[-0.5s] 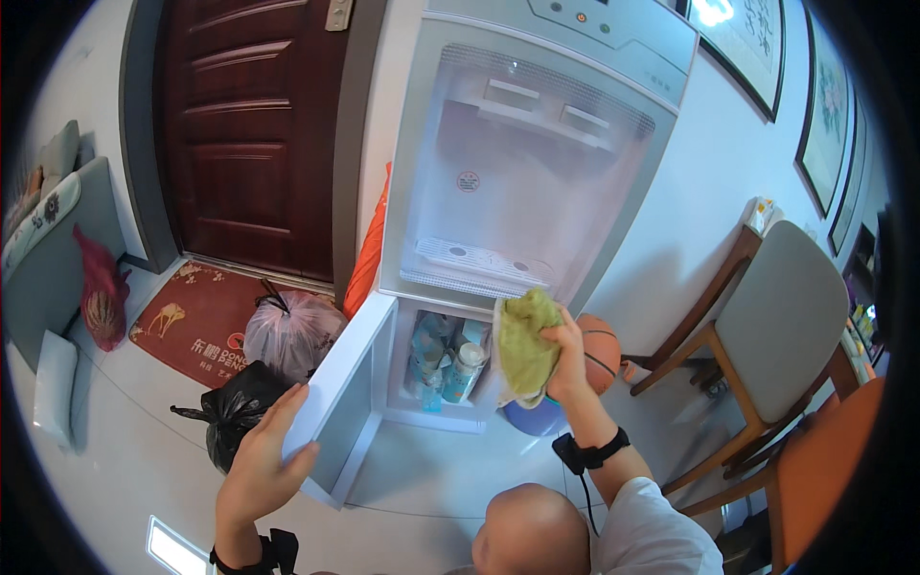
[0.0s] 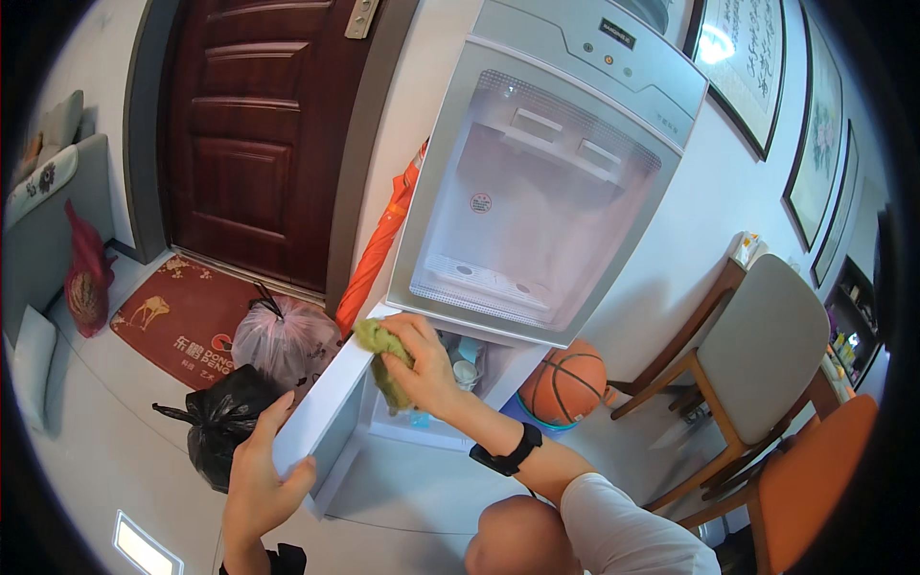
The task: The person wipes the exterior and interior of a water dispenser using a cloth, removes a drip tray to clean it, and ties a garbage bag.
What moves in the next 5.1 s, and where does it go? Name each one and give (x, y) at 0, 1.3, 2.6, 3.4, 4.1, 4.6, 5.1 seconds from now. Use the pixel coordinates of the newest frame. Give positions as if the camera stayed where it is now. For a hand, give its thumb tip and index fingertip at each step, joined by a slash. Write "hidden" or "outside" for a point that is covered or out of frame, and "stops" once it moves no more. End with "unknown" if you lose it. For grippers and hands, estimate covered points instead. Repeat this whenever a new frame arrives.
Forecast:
green cleaning cloth: (382, 352) (311, 467) (355, 397) (308, 487) (346, 441) (309, 451) (288, 451)
water dispenser cabinet door: (331, 417) (318, 405) (312, 416) (308, 413) (310, 418) (300, 412) (303, 412)
left hand: (305, 463)/(285, 400) (281, 444)/(281, 409) (266, 478)/(239, 411) (267, 460)/(246, 398) (276, 464)/(255, 387) (254, 451)/(247, 390) (255, 453)/(240, 387)
right hand: (386, 358)/(381, 327) (313, 466)/(300, 459) (349, 401)/(373, 372) (300, 473)/(295, 471) (347, 429)/(355, 426) (314, 431)/(319, 422) (290, 480)/(272, 476)

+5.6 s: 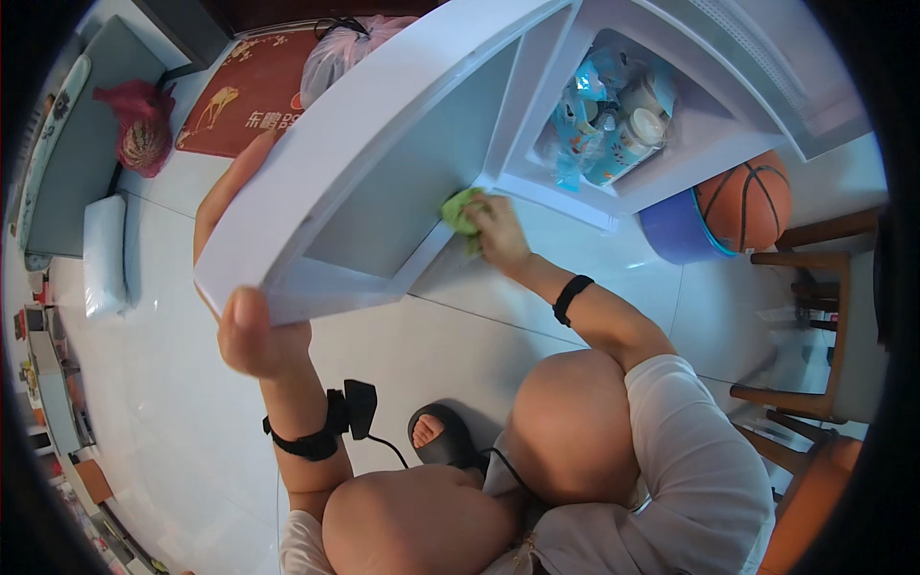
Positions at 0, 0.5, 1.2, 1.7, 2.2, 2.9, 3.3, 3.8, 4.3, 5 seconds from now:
green cleaning cloth: (463, 211) (519, 191) (611, 260) (653, 324) (692, 280) (659, 295) (692, 361) (689, 435) hidden hidden
water dispenser cabinet door: (395, 172) (393, 172) (461, 192) (642, 176) (628, 132) (628, 132) (628, 132) (628, 132) (628, 132) hidden
left hand: (235, 301)/(251, 151) (204, 305)/(227, 183) (359, 462)/(366, 237) (572, 385)/(589, 236) (653, 239)/(673, 159) (639, 201)/(620, 115) (636, 215)/(595, 164) (643, 356)/(600, 300) unknown
right hand: (480, 229)/(461, 211) (528, 219)/(523, 192) (622, 251)/(616, 236) (663, 280)/(668, 266) (705, 288)/(710, 256) (683, 325)/(669, 272) (698, 359)/(659, 342) (693, 428)/(667, 418) unknown

